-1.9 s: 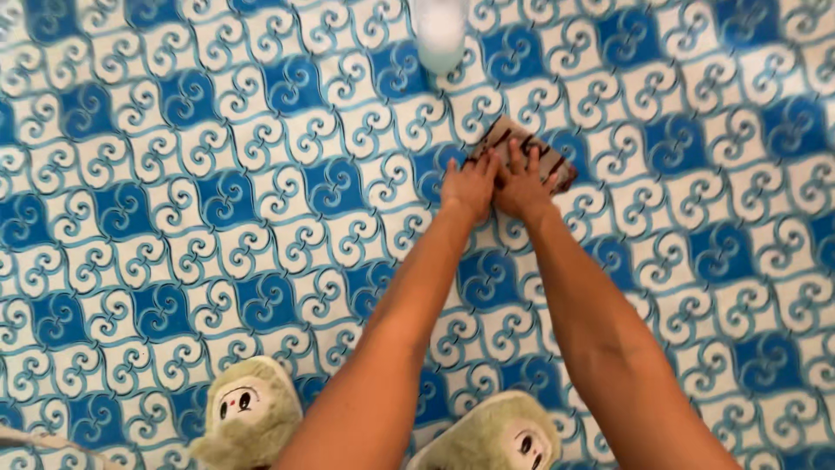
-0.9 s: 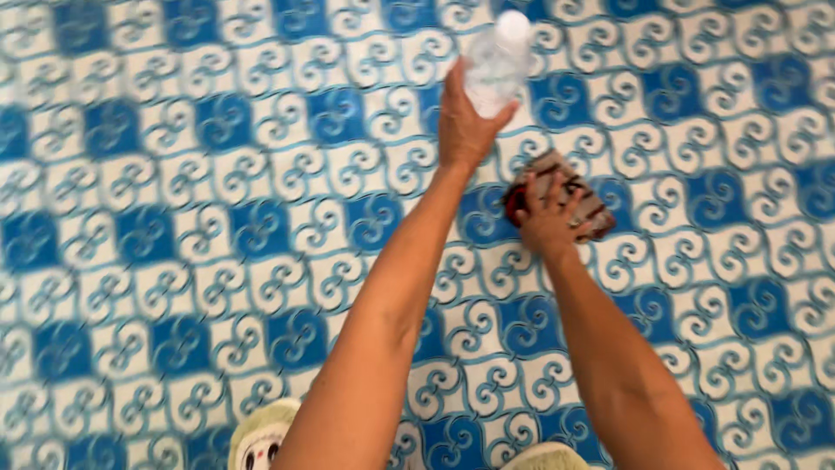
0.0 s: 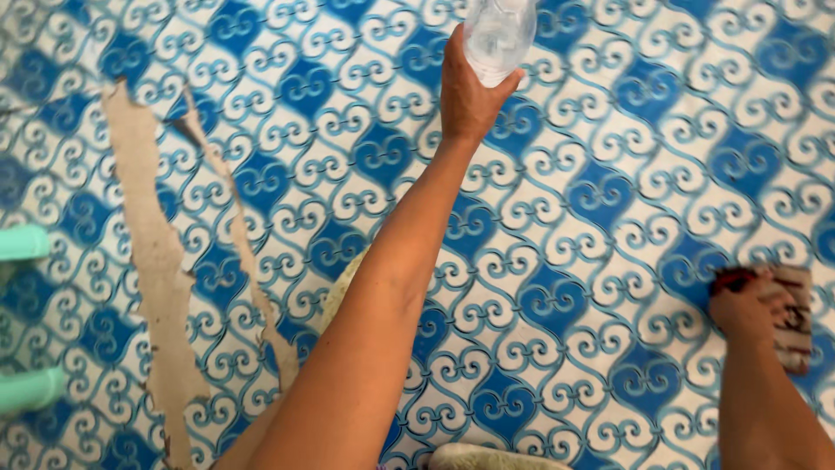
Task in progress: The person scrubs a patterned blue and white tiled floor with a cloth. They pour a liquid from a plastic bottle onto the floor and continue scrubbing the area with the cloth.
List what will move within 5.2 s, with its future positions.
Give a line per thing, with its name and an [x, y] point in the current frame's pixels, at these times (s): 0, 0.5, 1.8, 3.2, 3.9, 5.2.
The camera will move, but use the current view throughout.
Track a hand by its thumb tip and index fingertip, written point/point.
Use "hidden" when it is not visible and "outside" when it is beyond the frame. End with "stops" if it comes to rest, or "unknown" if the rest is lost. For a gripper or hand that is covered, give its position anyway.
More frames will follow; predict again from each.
brown patterned cloth: [767, 313] [769, 316] [769, 316] [776, 258] [628, 260] [784, 152]
clear plastic bottle: [498, 39] [410, 63] [345, 90] stops
left hand: [522, 72]/[465, 23] [444, 83]/[377, 59] [577, 164]/[564, 136] [740, 250]/[774, 227] [599, 253]/[628, 226] unknown
right hand: [722, 289]/[782, 273] [521, 194]/[522, 162] [547, 188]/[566, 150] [714, 248]/[775, 237] [597, 253]/[637, 239] [738, 145]/[779, 128]

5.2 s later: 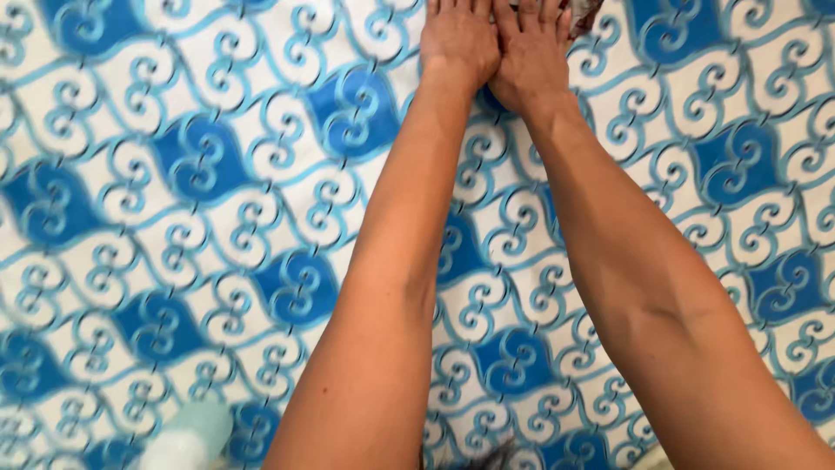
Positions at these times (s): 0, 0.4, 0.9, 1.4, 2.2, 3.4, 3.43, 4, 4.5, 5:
brown patterned cloth: [528, 10] [459, 159] [427, 305] [561, 244] [682, 62] [674, 307] [678, 298] [801, 150] outside [770, 346]
right hand: [485, 45]/outside [439, 170]/[440, 124] [410, 292]/[405, 254] [512, 259]/[530, 219] unknown

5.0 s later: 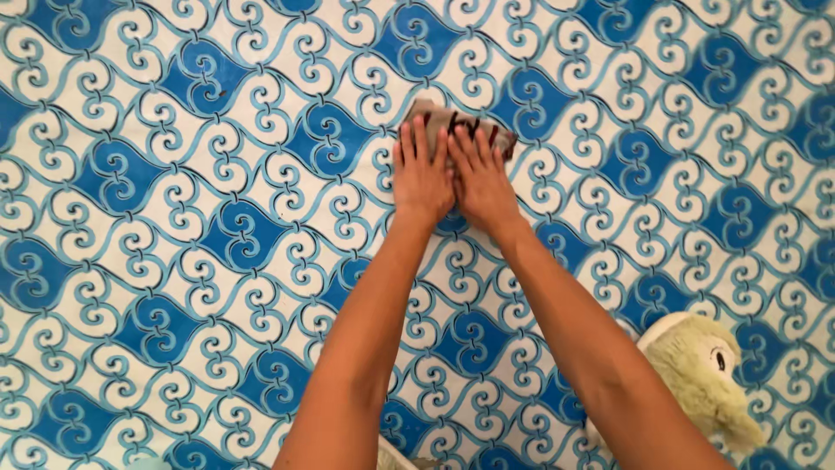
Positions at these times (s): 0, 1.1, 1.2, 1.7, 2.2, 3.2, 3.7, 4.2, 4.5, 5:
brown patterned cloth: [455, 144] [488, 45] [482, 14] [486, 20] [528, 132] [570, 11] [587, 39] [604, 67] [625, 144] [634, 100]
left hand: [451, 165]/[443, 124] [485, 62]/[468, 15] [478, 29]/outside [485, 43]/outside [525, 155]/[508, 113] [568, 26]/outside unknown
right hand: [453, 172]/[451, 135] [493, 54]/[494, 11] [485, 23]/outside [488, 34]/outside [529, 145]/[530, 104] [565, 27]/outside unknown

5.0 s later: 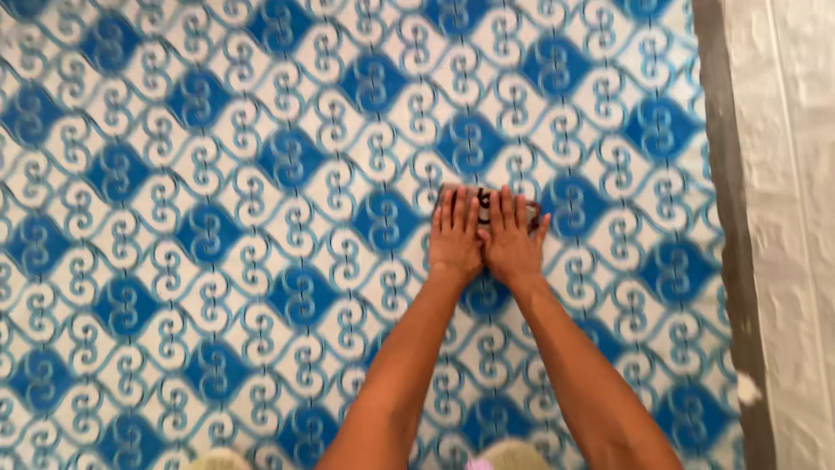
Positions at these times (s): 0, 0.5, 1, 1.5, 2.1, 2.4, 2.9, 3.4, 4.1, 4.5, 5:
brown patterned cloth: [485, 217] [498, 112] [499, 90] [511, 187] [524, 265] [538, 241] [578, 119] [585, 96] [610, 268] [615, 268] [645, 147]
left hand: [481, 229]/[473, 193] [493, 131]/[483, 94] [494, 114]/[486, 79] [504, 211]/[498, 173] [516, 283]/[511, 244] [532, 264]/[527, 225] [574, 142]/[567, 101] [581, 121]/[577, 79] [600, 292]/[600, 249] [608, 292]/[609, 249] [639, 173]/[637, 129]
right hand: [481, 227]/[495, 189] [495, 125]/[506, 88] [496, 106]/[506, 67] [505, 202]/[520, 166] [518, 275]/[534, 241] [533, 259]/[551, 226] [576, 134]/[591, 98] [582, 109]/[600, 72] [607, 282]/[629, 248] [612, 279]/[633, 246] [640, 160]/[662, 125]

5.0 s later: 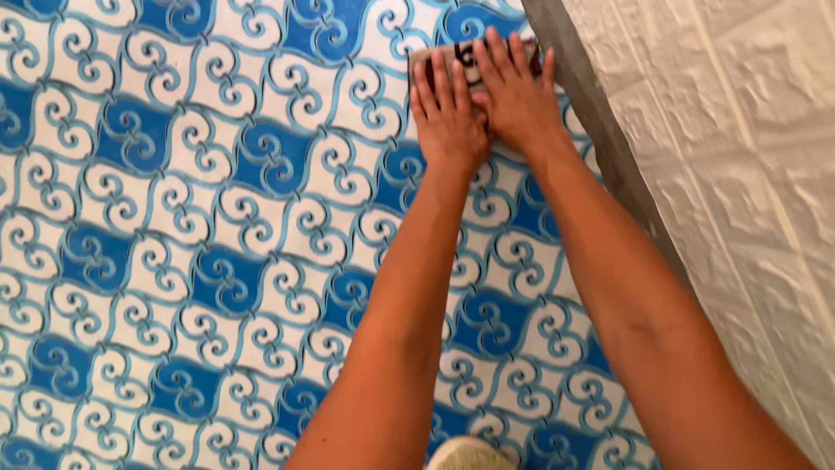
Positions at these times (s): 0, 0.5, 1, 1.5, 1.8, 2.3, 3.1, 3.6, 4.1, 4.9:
brown patterned cloth: [474, 78] [468, 47] [524, 188] [540, 236] [498, 250] [373, 271] [154, 383] [62, 463] outside [99, 451]
left hand: [481, 111]/[455, 61] [478, 89]/[452, 36] [520, 226]/[517, 174] [521, 262]/[531, 226] [483, 277]/[491, 238] [370, 305]/[366, 264] [172, 418]/[143, 386] outside outside [108, 467]/[109, 435]
right hand: [475, 95]/[479, 44] [469, 70]/[474, 13] [524, 200]/[538, 152] [535, 258]/[554, 215] [496, 268]/[503, 225] [377, 292]/[361, 253] [167, 396]/[124, 378] outside outside outside/[81, 455]

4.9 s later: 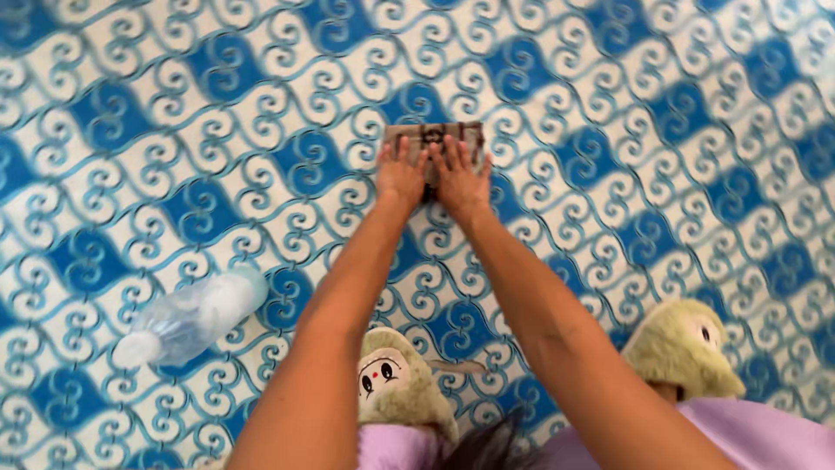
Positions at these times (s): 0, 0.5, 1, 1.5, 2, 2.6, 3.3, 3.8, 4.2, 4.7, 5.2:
brown patterned cloth: [433, 154] [501, 173] [502, 178] [440, 167] [312, 195] [301, 224] [309, 195] [424, 157] [495, 148] [595, 217] [650, 228]
clear plastic bottle: [193, 317] [193, 317] [193, 317] [193, 317] [193, 317] [193, 317] [360, 149] [519, 123] [649, 161] [751, 192] [800, 218]
left hand: [416, 172]/[425, 150] [480, 205]/[494, 164] [478, 196]/[489, 169] [428, 197]/[419, 169] [334, 234]/[306, 215] [325, 250]/[297, 234] [329, 230]/[312, 191] [439, 197]/[452, 159] [511, 189]/[525, 155] [587, 258]/[610, 237] [647, 265]/[668, 247]
right hand: [444, 178]/[433, 144] [480, 220]/[499, 177] [494, 196]/[497, 181] [427, 201]/[422, 162] [319, 234]/[290, 210] [236, 344]/[183, 269] [342, 193]/[370, 139] [491, 153]/[540, 112] [614, 174]/[670, 158] [713, 200]/[768, 196] [777, 227]/[826, 225]

